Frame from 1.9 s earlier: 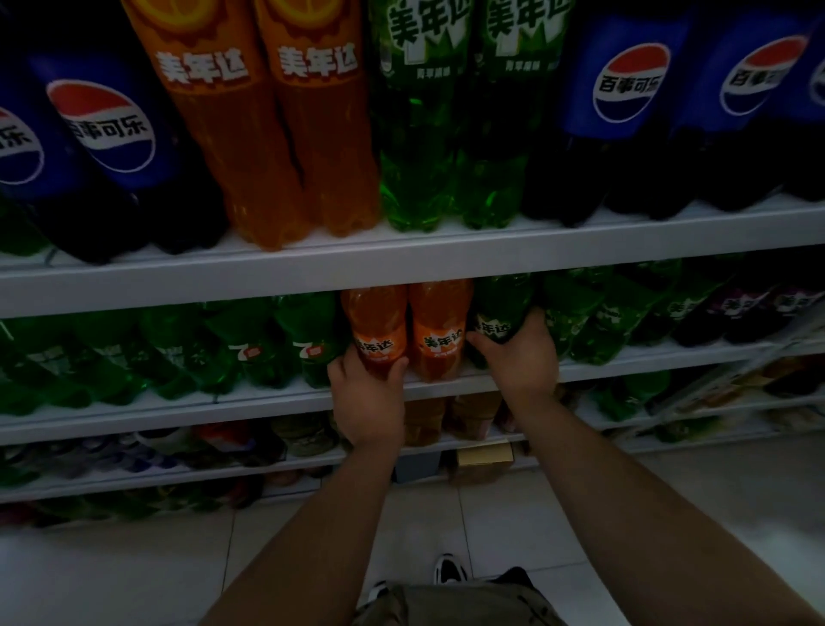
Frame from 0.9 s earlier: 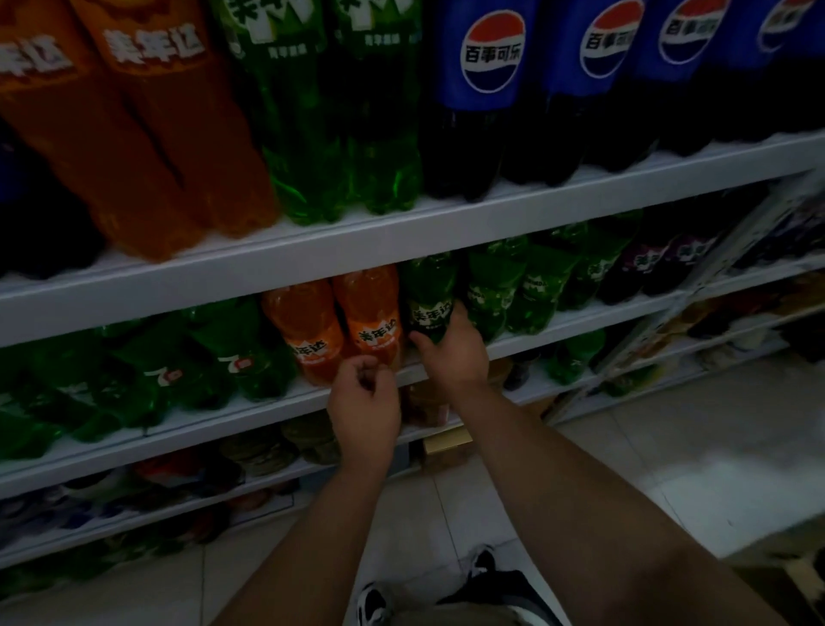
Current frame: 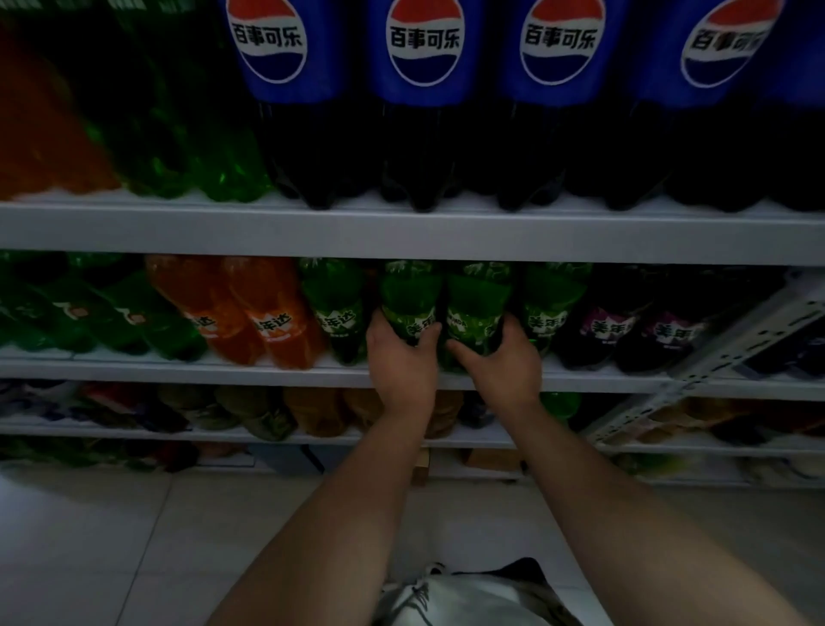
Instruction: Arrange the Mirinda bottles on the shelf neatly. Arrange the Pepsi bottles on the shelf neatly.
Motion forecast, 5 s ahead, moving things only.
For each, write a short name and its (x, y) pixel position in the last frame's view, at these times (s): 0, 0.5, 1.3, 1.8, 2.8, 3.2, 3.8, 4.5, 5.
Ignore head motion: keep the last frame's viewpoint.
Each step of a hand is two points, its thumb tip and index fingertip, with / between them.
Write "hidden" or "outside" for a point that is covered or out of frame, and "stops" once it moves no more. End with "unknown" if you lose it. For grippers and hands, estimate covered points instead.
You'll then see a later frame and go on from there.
green Mirinda bottle: (410, 307) (409, 310) (405, 309) (406, 311) (393, 314) stops
green Mirinda bottle: (476, 312) (473, 313) (470, 313) (473, 314) (470, 314) (467, 311) (466, 310) (458, 314) (458, 314)
green Mirinda bottle: (550, 311) (550, 311) (550, 311) (550, 311) (544, 308) (537, 311) (537, 315) stops
left hand: (436, 319)/(391, 302) (446, 324)/(379, 298) (441, 322)/(370, 296) (425, 322)/(382, 291) (481, 341)/(443, 313) (483, 333)/(438, 315) (483, 329)/(438, 308) (437, 417)/(433, 406) (505, 423)/(489, 404)
right hand: (449, 337)/(485, 311) (454, 339)/(480, 306) (441, 334)/(477, 305) (436, 330)/(489, 306) (514, 327)/(571, 306) (508, 323)/(546, 316) (511, 334)/(548, 317) (532, 466)/(538, 452) (572, 442)/(577, 428)

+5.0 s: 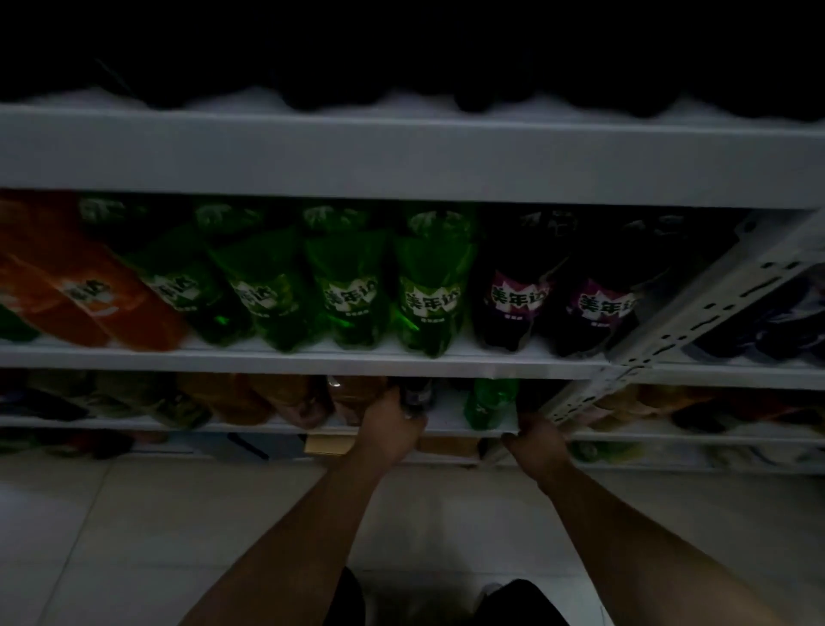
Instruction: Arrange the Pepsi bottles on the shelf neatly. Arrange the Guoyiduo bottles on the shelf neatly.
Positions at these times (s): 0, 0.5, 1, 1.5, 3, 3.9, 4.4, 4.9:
black Pepsi bottle: (416, 396) (417, 386) (421, 384) (428, 394) (435, 388) (436, 399) stops
Guoyiduo peach juice bottle: (355, 398) (355, 398) (355, 398) (355, 398) (355, 398) (362, 400) (370, 387) (362, 393)
left hand: (423, 414)/(409, 391) (438, 408)/(407, 389) (441, 404)/(413, 378) (438, 419)/(425, 389) (452, 425)/(417, 387) (351, 432)/(346, 415) (345, 407)/(337, 386) (358, 420)/(343, 402)
right hand: (502, 435)/(513, 418) (471, 426)/(494, 393) (453, 415)/(492, 389) (460, 422)/(489, 392) (467, 425)/(487, 397) (356, 436)/(384, 397) (351, 430)/(395, 378) (366, 425)/(387, 392)

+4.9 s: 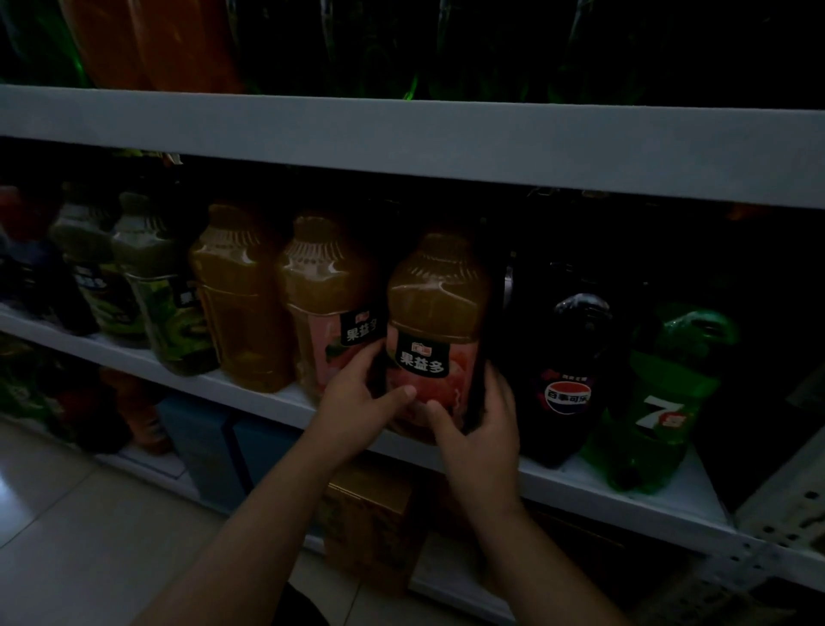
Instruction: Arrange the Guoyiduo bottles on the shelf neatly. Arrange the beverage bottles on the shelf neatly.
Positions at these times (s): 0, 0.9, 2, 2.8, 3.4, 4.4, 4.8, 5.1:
left hand: (417, 383)/(403, 335) (422, 376)/(409, 319) (352, 335)/(305, 318) (329, 339)/(305, 311) (313, 344)/(316, 311) (266, 345)/(260, 338) (93, 280)/(103, 285) (35, 212)/(46, 230)
right hand: (430, 398)/(477, 350) (431, 369)/(472, 335) (439, 392)/(479, 357) (329, 400)/(355, 345) (265, 392)/(355, 331) (286, 392)/(279, 361) (104, 236)/(128, 222) (76, 153)/(119, 151)

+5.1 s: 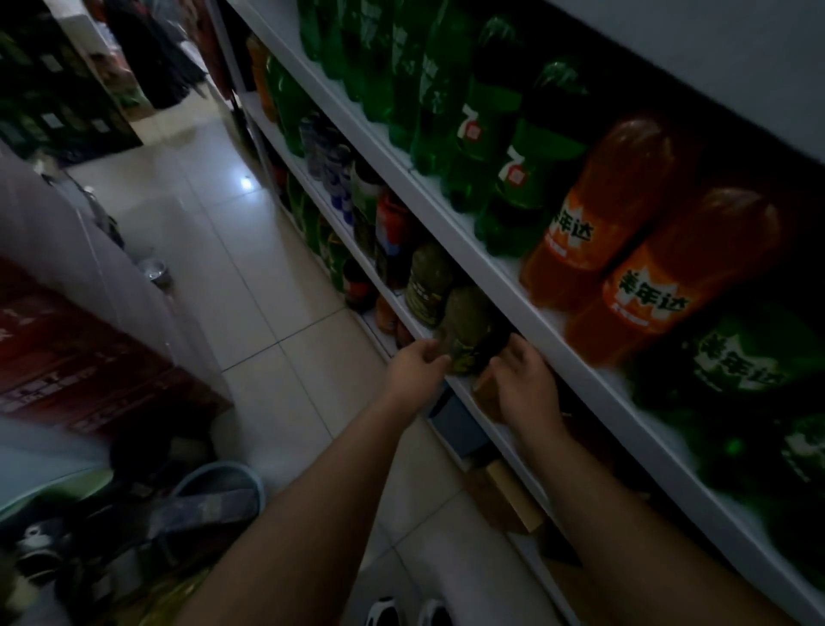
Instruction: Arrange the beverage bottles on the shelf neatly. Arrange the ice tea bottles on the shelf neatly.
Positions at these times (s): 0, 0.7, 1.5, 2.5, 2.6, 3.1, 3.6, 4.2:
green kiwi juice bottle: (467, 329) (460, 325) (456, 320) (434, 287) (434, 287) (434, 287) hidden hidden
red-label iced tea bottle: (393, 243) (393, 243) (393, 243) (393, 243) (393, 243) (410, 234) (406, 249) (407, 252)
left hand: (448, 351)/(441, 341) (471, 341)/(470, 327) (442, 332)/(441, 317) (403, 308)/(398, 316) (376, 286)/(377, 290) (406, 210)/(383, 190) (395, 221)/(394, 189) (381, 206)/(386, 198)
right hand: (492, 356)/(507, 328) (467, 303)/(499, 309) (464, 292)/(490, 306) (443, 302)/(476, 305) (402, 297)/(419, 295) (393, 262)/(403, 258) (373, 267)/(380, 258) (379, 265)/(399, 265)

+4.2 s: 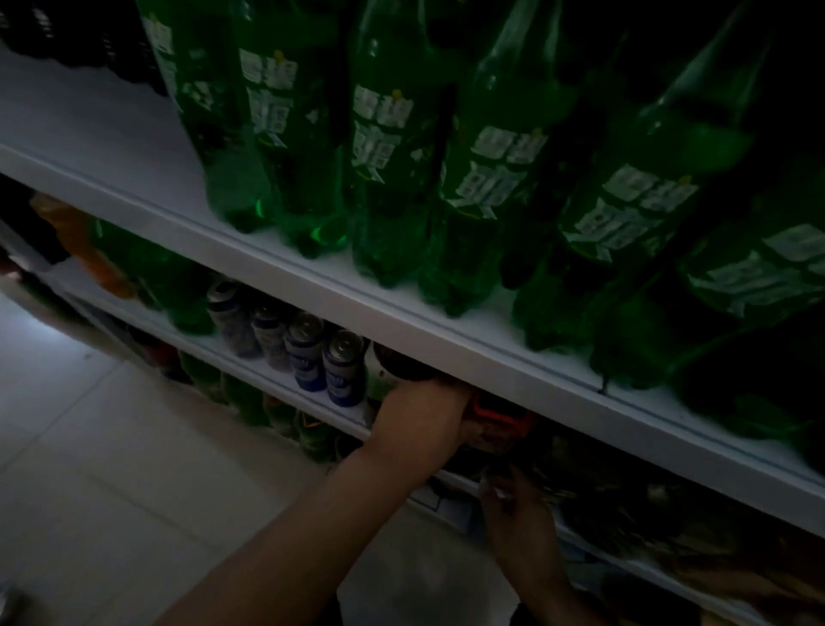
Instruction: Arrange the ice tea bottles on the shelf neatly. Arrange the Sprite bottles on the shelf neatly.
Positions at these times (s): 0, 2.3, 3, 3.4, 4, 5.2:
green Sprite bottle with yellow cap: (178, 290) (171, 273) (174, 275) (176, 276) (177, 278) (176, 286)
left hand: (474, 411)/(465, 389) (180, 316)/(136, 298) (202, 316)/(150, 301) (203, 319)/(156, 302) (208, 324)/(160, 300) (155, 302)/(144, 271)
right hand: (480, 480)/(497, 456) (268, 428)/(259, 403) (214, 396)/(195, 364) (211, 402)/(194, 368) (208, 403)/(193, 365) (202, 413)/(185, 370)

